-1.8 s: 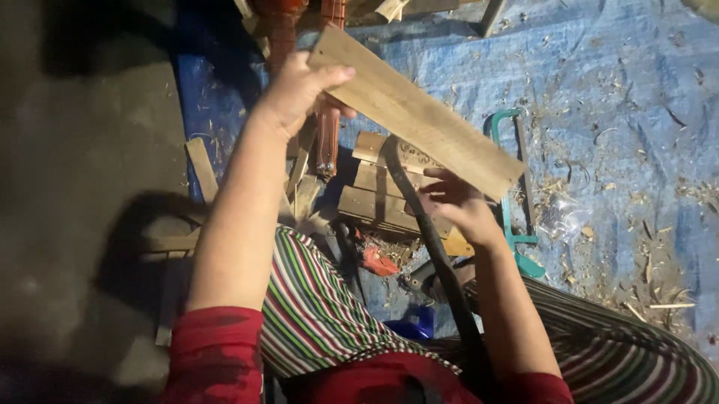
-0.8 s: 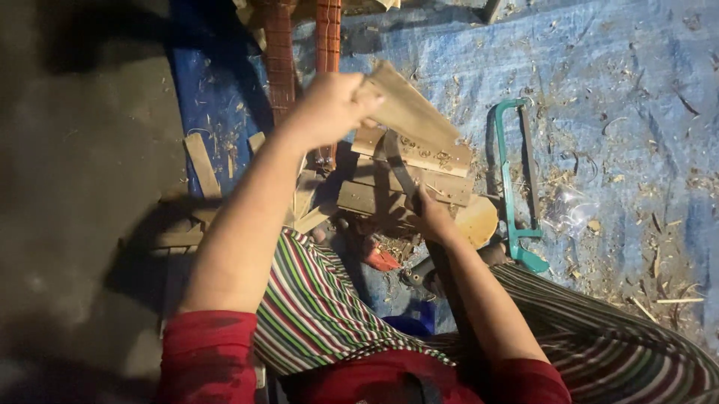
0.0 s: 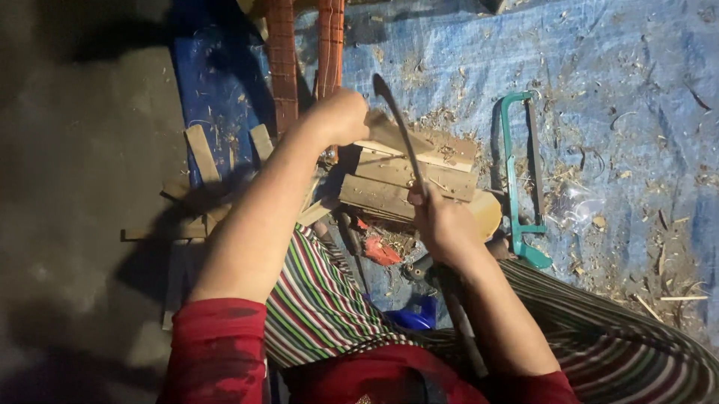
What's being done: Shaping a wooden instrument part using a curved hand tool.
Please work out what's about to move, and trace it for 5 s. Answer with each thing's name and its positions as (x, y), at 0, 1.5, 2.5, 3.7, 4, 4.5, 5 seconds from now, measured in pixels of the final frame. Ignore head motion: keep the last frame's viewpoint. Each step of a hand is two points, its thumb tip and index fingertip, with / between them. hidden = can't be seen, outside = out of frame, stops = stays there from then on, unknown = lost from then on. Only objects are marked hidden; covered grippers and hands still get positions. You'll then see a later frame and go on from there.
long-handled curved knife: (435, 230) (429, 231) (428, 227) (453, 220) (443, 221) (437, 219) (444, 215)
left hand: (363, 144)/(355, 140) (366, 144)/(356, 140) (361, 149)/(352, 144) (353, 138)/(344, 137) (362, 131)/(356, 135) (367, 136)/(358, 129) (365, 129)/(355, 133)
right hand: (416, 211)/(425, 191) (416, 198)/(416, 190) (410, 202)/(415, 197) (426, 189)/(435, 178) (420, 192)/(420, 184) (414, 195)/(412, 193) (423, 197)/(421, 190)

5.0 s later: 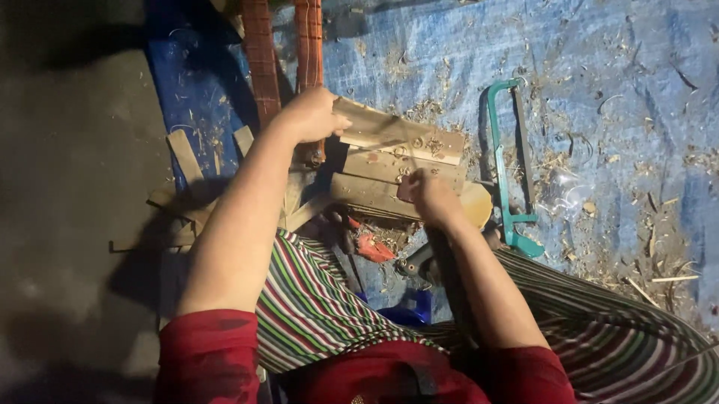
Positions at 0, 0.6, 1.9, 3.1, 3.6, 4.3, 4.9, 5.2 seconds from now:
long-handled curved knife: (429, 213) (445, 218) (416, 225) (421, 224) (439, 218) (423, 215) (433, 212) (429, 209)
left hand: (347, 127)/(338, 131) (345, 126)/(336, 129) (352, 139)/(344, 133) (336, 131)/(348, 122) (338, 132)/(342, 125) (384, 147)/(370, 148) (384, 142)/(369, 154) (382, 137)/(368, 151)
right hand: (412, 191)/(410, 185) (432, 184)/(434, 185) (403, 193)/(399, 190) (414, 193)/(410, 200) (423, 187)/(423, 186) (406, 192)/(403, 183) (417, 182)/(417, 179) (409, 185)/(407, 178)

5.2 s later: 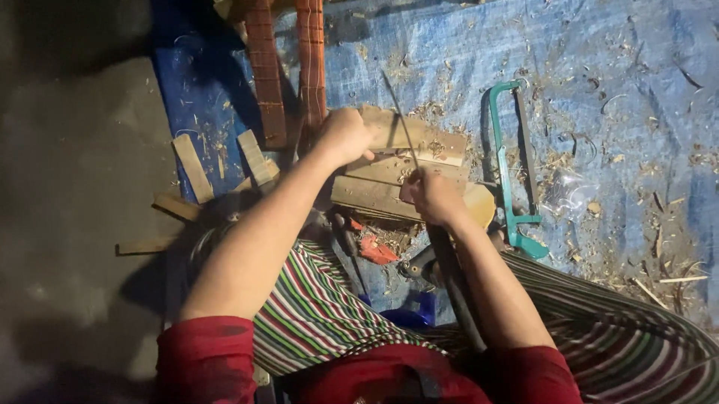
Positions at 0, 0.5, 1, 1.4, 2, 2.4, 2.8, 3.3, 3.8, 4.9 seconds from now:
wide flat wooden slat: (389, 129) (388, 127) (380, 123) (405, 115) (422, 142) (407, 108) (394, 114) (391, 110) (377, 114) (373, 112)
long-handled curved knife: (431, 213) (433, 213) (453, 219) (453, 229) (453, 229) (453, 229) (453, 221) (454, 220) (446, 219) (436, 220)
left hand: (384, 141)/(370, 156) (377, 137)/(366, 142) (363, 128)/(358, 132) (349, 108)/(334, 90) (465, 197)/(436, 147) (410, 174)/(394, 170) (393, 163)/(366, 126) (384, 126)/(374, 117) (347, 81)/(350, 92) (342, 76)/(352, 90)
right hand: (412, 189)/(410, 182) (418, 183)/(410, 181) (438, 191)/(436, 191) (459, 169)/(466, 155) (417, 170)/(449, 137) (389, 221)/(391, 169) (432, 197)/(447, 182) (436, 195)/(439, 184) (428, 190)/(425, 181) (424, 194)/(420, 189)

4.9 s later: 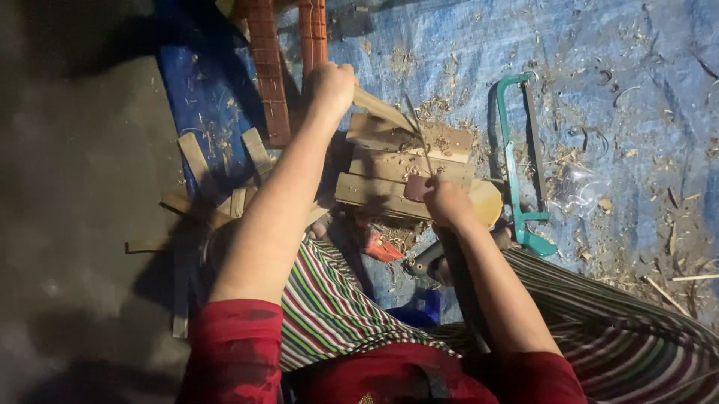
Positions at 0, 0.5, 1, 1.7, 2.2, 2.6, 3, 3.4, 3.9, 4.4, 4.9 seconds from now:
wide flat wooden slat: (377, 108) (383, 106) (319, 147) (251, 191) (258, 166) stops
long-handled curved knife: (443, 219) (447, 217) (464, 214) (463, 222) (462, 216) (471, 219) (471, 220) (463, 212) (468, 215) (466, 221) (465, 226)
narrow pale wooden slat: hidden hidden hidden hidden hidden hidden (183, 204) (358, 74) (428, 131) (399, 147) (402, 138)
right hand: (430, 191)/(426, 185) (440, 190)/(437, 185) (461, 193)/(468, 184) (465, 189)/(470, 187) (448, 181)/(449, 191) (454, 182)/(455, 188) (451, 182)/(451, 187) (459, 185)/(459, 193) (453, 185)/(455, 183) (444, 189)/(444, 185) (442, 198)/(444, 185)

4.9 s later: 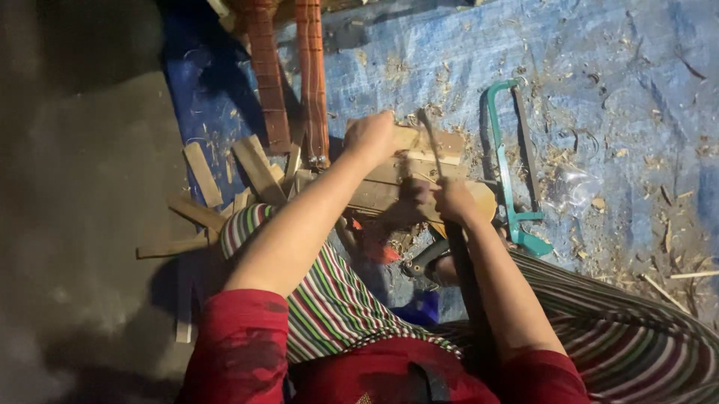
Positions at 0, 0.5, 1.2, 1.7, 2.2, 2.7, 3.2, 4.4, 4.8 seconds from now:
long-handled curved knife: (452, 219) (441, 218) (438, 211) (437, 210) (421, 210) (409, 210) (430, 205) stops
left hand: (401, 141)/(390, 130) (391, 137)/(381, 132) (386, 137)/(375, 129) (389, 138)/(376, 130) (384, 137)/(370, 129) (379, 137)/(366, 131) (384, 137)/(372, 127) (397, 142)/(382, 128) (397, 146)/(383, 131)
right hand: (433, 197)/(435, 186) (422, 187)/(419, 186) (421, 184)/(419, 178) (420, 176)/(421, 177) (408, 185)/(404, 185) (392, 190)/(396, 183) (416, 185)/(422, 188) stops

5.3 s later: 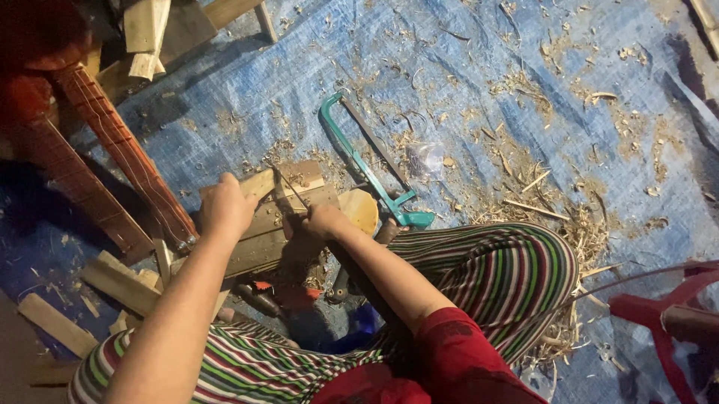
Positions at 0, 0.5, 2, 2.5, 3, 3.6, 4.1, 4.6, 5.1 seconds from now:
narrow pale wooden slat: (247, 189) (244, 187) (248, 188) (248, 188) (248, 188) (238, 190) (231, 193) (226, 193) (234, 193)
left hand: (254, 199)/(234, 191) (249, 194)/(231, 190) (244, 192)/(232, 185) (247, 191)/(235, 184) (246, 192)/(234, 184) (240, 197)/(221, 185) (217, 198)/(217, 192) (209, 191)/(215, 194) (231, 201)/(220, 196)
right hand: (302, 222)/(310, 219) (302, 226)/(310, 222) (301, 224)/(310, 222) (301, 226)/(310, 223) (302, 222)/(309, 220) (302, 223)/(309, 219) (290, 224)/(294, 223) (301, 228)/(302, 227) (293, 229)/(291, 229)

